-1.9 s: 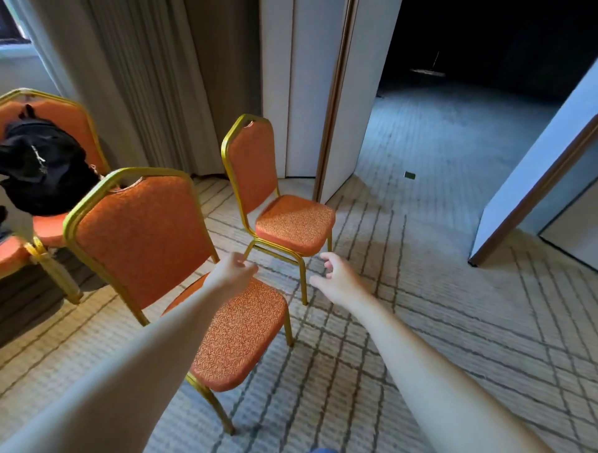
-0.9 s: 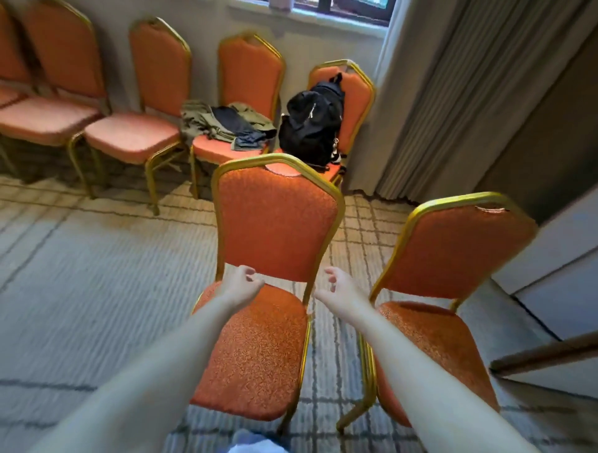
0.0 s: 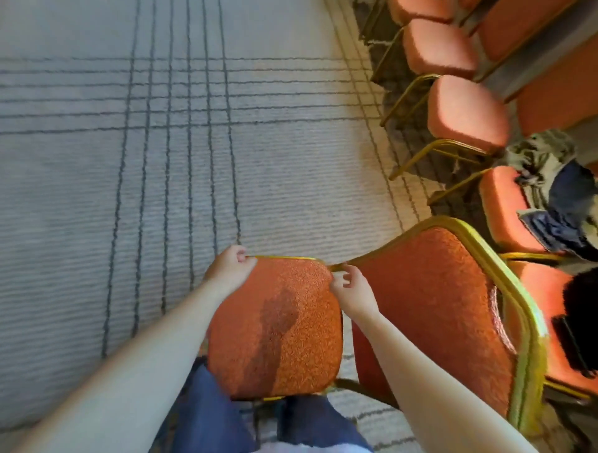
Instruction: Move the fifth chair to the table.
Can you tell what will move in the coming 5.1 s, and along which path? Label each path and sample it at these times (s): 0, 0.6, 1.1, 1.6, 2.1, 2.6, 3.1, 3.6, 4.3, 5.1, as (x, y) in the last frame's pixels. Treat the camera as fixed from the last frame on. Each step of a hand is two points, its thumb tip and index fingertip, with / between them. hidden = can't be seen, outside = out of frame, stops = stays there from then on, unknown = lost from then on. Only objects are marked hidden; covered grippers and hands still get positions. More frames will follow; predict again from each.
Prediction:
orange banquet chair with gold frame: (316, 327) (316, 327) (316, 327) (316, 316) (315, 313) (320, 314) (328, 306) (340, 303) (339, 267) (273, 137)
left hand: (259, 258)/(248, 252) (234, 284)/(225, 284) (232, 295)/(219, 298) (228, 298)/(221, 304) (233, 294)/(226, 305) (226, 293)/(216, 305) (214, 271)/(200, 290) (191, 250)/(176, 275) (176, 223)/(169, 250) (114, 47)/(121, 89)
right hand: (328, 279)/(341, 264) (321, 285)/(328, 276) (316, 289)/(335, 287) (319, 292)/(324, 295) (319, 291)/(324, 297) (323, 288)/(328, 295) (332, 268)/(340, 279) (355, 249)/(359, 262) (352, 214)/(354, 225) (274, 55)/(296, 100)

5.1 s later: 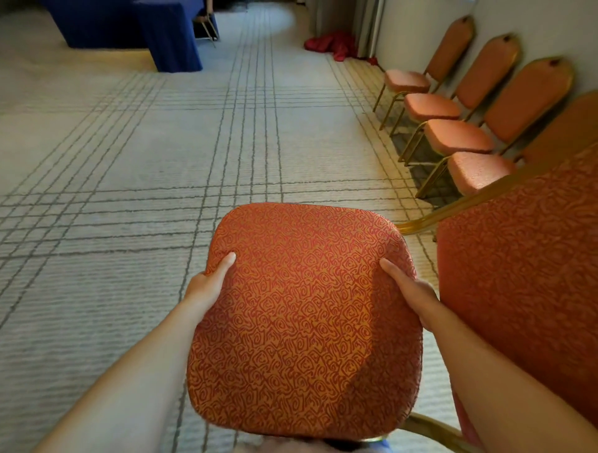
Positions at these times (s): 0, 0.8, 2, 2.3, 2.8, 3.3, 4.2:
orange banquet chair with gold frame: (366, 318) (343, 168) (310, 68) (299, 64) (274, 41) (269, 28) (252, 10)
left hand: (231, 252)/(224, 274) (260, 142)/(250, 165) (259, 55)/(254, 75) (252, 50)/(245, 70) (234, 29)/(230, 43) (233, 18)/(230, 34) (223, 1)/(221, 13)
right hand: (382, 260)/(389, 279) (348, 140)/(355, 161) (313, 50)/(319, 71) (302, 52)/(307, 67) (278, 27)/(284, 45) (272, 16)/(278, 32) (256, 1)/(261, 14)

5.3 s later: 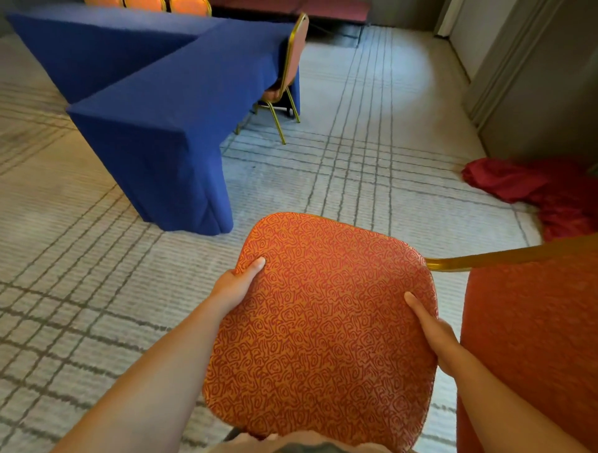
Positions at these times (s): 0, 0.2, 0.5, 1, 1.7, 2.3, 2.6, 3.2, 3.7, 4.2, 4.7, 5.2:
orange banquet chair with gold frame: (381, 341) (373, 276) (368, 199) (359, 136) (332, 91) (328, 79) (328, 88) (322, 115) (318, 128) stops
left hand: (262, 257)/(255, 273) (275, 201)/(267, 222) (280, 131)/(271, 154) (292, 93)/(287, 111) (280, 57)/(275, 72) (283, 52)/(278, 67) (286, 61)/(279, 73) (283, 91)/(279, 101) (282, 106)/(279, 114) (282, 106)/(276, 114) (293, 83)/(292, 91) (301, 52)/(301, 56)
right hand: (408, 289)/(410, 305) (393, 223)/(398, 249) (385, 155)/(391, 177) (369, 99)/(375, 120) (338, 60)/(343, 84) (331, 50)/(336, 71) (332, 66)/(336, 79) (325, 96)/(329, 107) (321, 110)/(325, 121) (321, 112)/(327, 119) (322, 86)/(327, 90) (321, 54)/(327, 58)

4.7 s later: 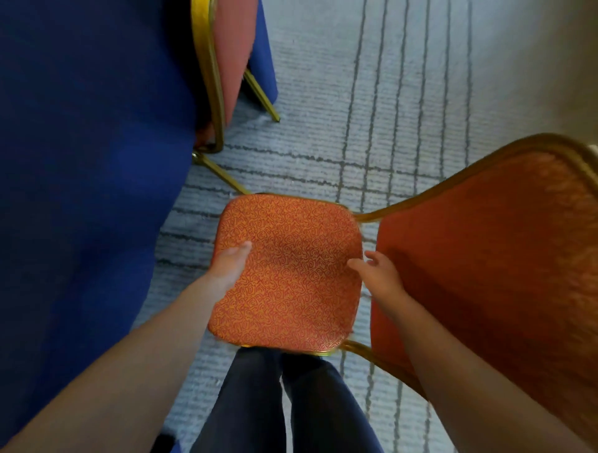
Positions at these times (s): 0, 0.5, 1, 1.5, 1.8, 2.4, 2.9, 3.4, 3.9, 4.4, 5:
orange banquet chair with gold frame: (335, 278) (335, 278) (335, 278) (335, 278) (335, 278) (335, 278) (335, 278) (335, 278) (336, 269) (341, 271) (302, 265)
left hand: (250, 242)/(251, 253) (258, 231)/(262, 250) (288, 298)/(282, 335) (440, 436)/(397, 385) (554, 323)/(485, 296) (477, 308)/(469, 314) (418, 285)/(444, 305) (414, 335)/(412, 342) (424, 344)/(418, 375) (426, 347)/(422, 390) (366, 355)/(369, 391)
right hand: (350, 261)/(361, 252) (360, 246)/(382, 220) (448, 284)/(465, 213) outside outside (587, 231)/(540, 171) (482, 205)/(444, 174) (443, 207)/(425, 197) (424, 217)/(414, 200) (424, 217)/(435, 208) (372, 201)/(391, 196)

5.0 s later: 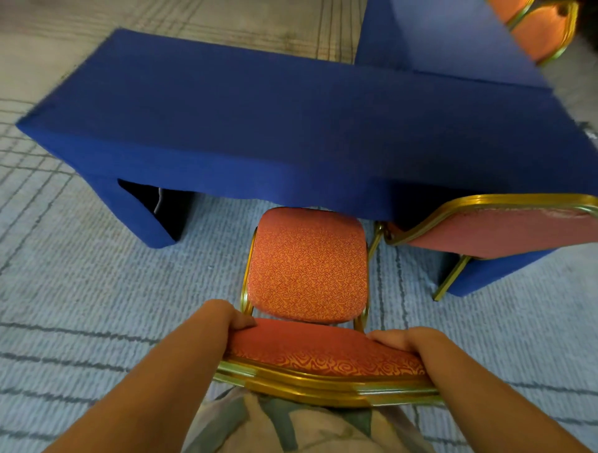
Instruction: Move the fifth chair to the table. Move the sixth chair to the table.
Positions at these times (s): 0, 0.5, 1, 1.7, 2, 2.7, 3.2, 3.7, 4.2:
orange banquet chair with gold frame: (306, 301) (321, 247) (332, 223) (320, 218) (320, 218) (320, 218) hidden hidden hidden
left hand: (257, 321)/(228, 332) (290, 238)/(262, 249) (305, 198)/(280, 210) (304, 177)/(292, 184) (295, 164)/(289, 172) (118, 168)/(123, 178) outside outside outside
right hand: (366, 331)/(374, 355) (378, 252)/(382, 273) (386, 209)/(391, 223) (368, 199)/(371, 205) (344, 176)/(346, 181) (188, 143)/(185, 130) outside outside outside

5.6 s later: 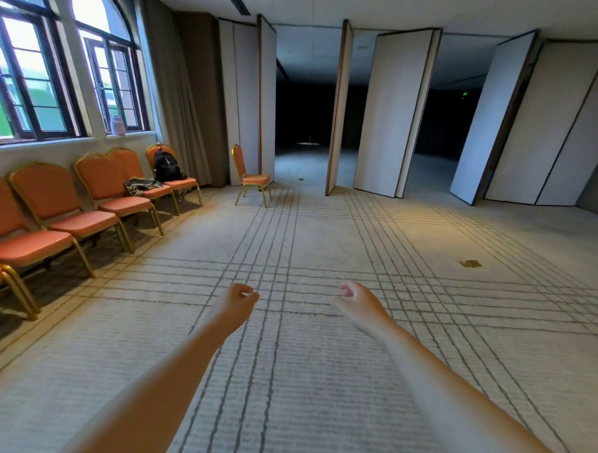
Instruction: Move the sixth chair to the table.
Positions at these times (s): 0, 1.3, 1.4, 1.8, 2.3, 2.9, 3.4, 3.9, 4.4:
left hand: (256, 292)/(252, 290) (264, 173)/(261, 174) (265, 170)/(263, 172) (271, 161)/(268, 163) (275, 155)/(273, 157) (278, 149)/(277, 150) (278, 146)/(277, 148) (273, 144)/(273, 146) (267, 145)/(268, 145)
right hand: (327, 298)/(336, 285) (289, 173)/(292, 173) (288, 171)/(291, 171) (289, 161)/(292, 162) (291, 154)/(293, 155) (291, 149)/(292, 150) (289, 145)/(289, 145) (282, 142)/(282, 142) (273, 143)/(272, 143)

